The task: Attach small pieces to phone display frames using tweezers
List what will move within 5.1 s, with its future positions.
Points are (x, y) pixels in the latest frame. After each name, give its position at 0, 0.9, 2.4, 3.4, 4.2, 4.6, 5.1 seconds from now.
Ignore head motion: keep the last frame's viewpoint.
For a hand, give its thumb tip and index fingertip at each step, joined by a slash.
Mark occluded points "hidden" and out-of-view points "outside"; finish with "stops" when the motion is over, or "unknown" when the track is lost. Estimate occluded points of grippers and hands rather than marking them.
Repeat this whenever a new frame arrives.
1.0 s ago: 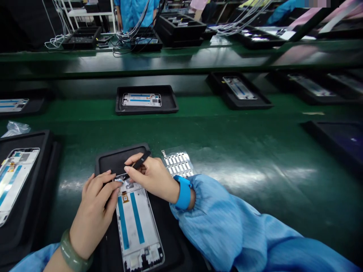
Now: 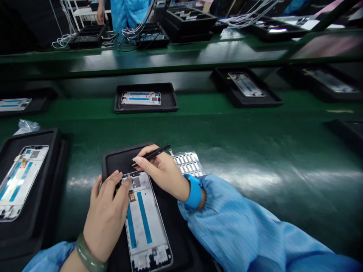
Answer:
black tweezers: (152, 154) (146, 164) (132, 174) (145, 163) (143, 167) (139, 168) (175, 149)
right hand: (136, 158)/(138, 157) (133, 169)/(131, 169) (127, 173)/(125, 175) (130, 169)/(132, 167) (132, 169)/(131, 169) (130, 168)/(130, 170) (157, 147)/(153, 147)

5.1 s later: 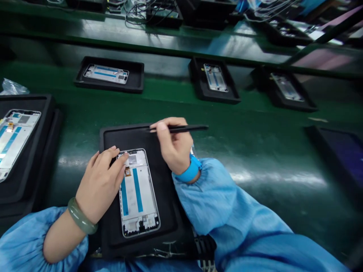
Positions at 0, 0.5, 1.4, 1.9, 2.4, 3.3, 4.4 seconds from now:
black tweezers: (178, 128) (152, 135) (208, 81) (183, 89) (156, 94) (195, 106) (200, 118)
black tray with phone frame: (138, 189) (140, 187) (167, 78) (153, 70) (130, 66) (109, 71) (109, 71)
black tray with phone frame: (214, 79) (214, 79) (214, 79) (214, 79) (214, 79) (205, 83) (137, 204)
left hand: (123, 165)/(127, 154) (122, 168)/(129, 160) (120, 165)/(127, 156) (119, 162)/(125, 153) (117, 160)/(122, 153) (119, 161)/(125, 152) (133, 166)/(138, 144)
right hand: (160, 124)/(156, 125) (147, 137)/(146, 124) (204, 84)/(205, 87) (175, 89)/(184, 80) (156, 97)/(153, 88) (188, 108)/(189, 103) (190, 107)/(179, 122)

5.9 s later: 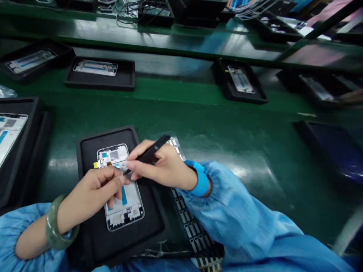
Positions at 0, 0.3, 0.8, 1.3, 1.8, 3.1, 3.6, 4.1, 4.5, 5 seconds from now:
black tweezers: (147, 155) (145, 126) (130, 136) (128, 138) (128, 138) (128, 134) (126, 136) (127, 139) (125, 139) (124, 142)
small adhesive piece with tab: (123, 169) (116, 145) (109, 152) (110, 153) (110, 153) hidden hidden hidden hidden hidden
left hand: (128, 176)/(121, 194) (108, 167)/(108, 153) (108, 171)/(108, 162) (107, 171)/(108, 162) (107, 171)/(111, 157) (110, 168)/(112, 153) stops
right hand: (127, 171)/(129, 163) (124, 131)/(129, 131) (111, 143)/(115, 141) (111, 144)/(113, 142) (112, 143)/(112, 143) (113, 141)/(114, 138) (114, 141)/(113, 140) (114, 143)/(111, 142) (111, 144)/(110, 143) (110, 146)/(109, 145)

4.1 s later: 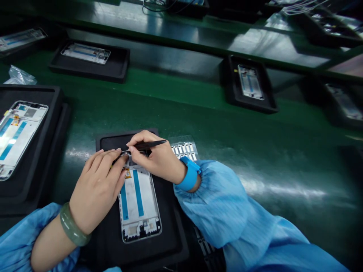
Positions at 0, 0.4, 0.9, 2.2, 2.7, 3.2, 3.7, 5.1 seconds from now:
black tweezers: (147, 145) (145, 144) (145, 148) (137, 154) (141, 153) (144, 144) (149, 138) (214, 97)
black tray with phone frame: (248, 84) (248, 84) (248, 84) (248, 84) (248, 84) (248, 84) (248, 84) (215, 72)
left hand: (125, 171)/(127, 156) (125, 172)/(127, 155) (125, 172)/(127, 155) (126, 170)/(128, 155) (126, 170)/(127, 155) (126, 169)/(128, 153) (126, 169)/(128, 153) (113, 160)/(115, 148)
right hand: (132, 147)/(130, 147) (129, 148)/(128, 147) (128, 151)/(127, 150) (129, 150)/(125, 152) (129, 149)/(126, 151) (130, 145)/(130, 146) (135, 140)/(135, 140) (208, 97)/(210, 92)

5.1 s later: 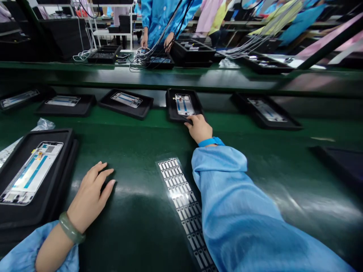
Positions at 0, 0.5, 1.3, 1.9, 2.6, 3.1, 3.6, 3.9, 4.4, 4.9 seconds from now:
black tweezers: (190, 122) (169, 157) (185, 171) (189, 178) (204, 174) (207, 176) (208, 176) (207, 176) (211, 183) (211, 181)
black tray with phone frame: (184, 106) (164, 139) (139, 232) (154, 218) stops
clear sheet of small adhesive pieces: (184, 212) (184, 212) (184, 212) (215, 254) (212, 243) (213, 243) (207, 244) (208, 243) (214, 247) (209, 248)
left hand: (113, 181)/(115, 171) (107, 174)/(112, 165) (158, 195)/(158, 170) (171, 178)/(172, 175) (178, 172)/(173, 173) (182, 175)/(179, 178) (179, 177)/(177, 181) (180, 177)/(178, 180) (187, 181)/(183, 190) (187, 187)/(181, 185)
right hand: (186, 123)/(186, 119) (165, 160)/(161, 154) (181, 172)/(174, 154) (179, 178)/(175, 170) (185, 170)/(183, 174) (187, 171)/(188, 180) (186, 175)/(188, 181) (187, 177)/(186, 180) (191, 186)/(187, 184) (188, 185)/(186, 181)

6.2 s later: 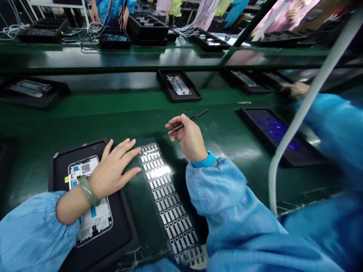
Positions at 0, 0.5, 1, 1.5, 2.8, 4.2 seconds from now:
black tweezers: (187, 122) (172, 134) (169, 136) (162, 131) (113, 156) (110, 148)
black tray with phone frame: (92, 204) (92, 204) (92, 204) (97, 194) (109, 198) (109, 198)
small adhesive piece with tab: hidden (153, 146) (155, 144) (137, 137) (91, 168) (97, 166)
left hand: (138, 168)/(140, 150) (153, 170)/(157, 157) (153, 170)/(157, 158) (96, 166)/(97, 153) (89, 187)/(93, 175) (94, 184)/(98, 169)
right hand: (181, 113)/(169, 123) (159, 134)/(164, 136) (162, 133)/(164, 133) (153, 132)/(154, 127) (96, 161)/(106, 160) (96, 156)/(97, 154)

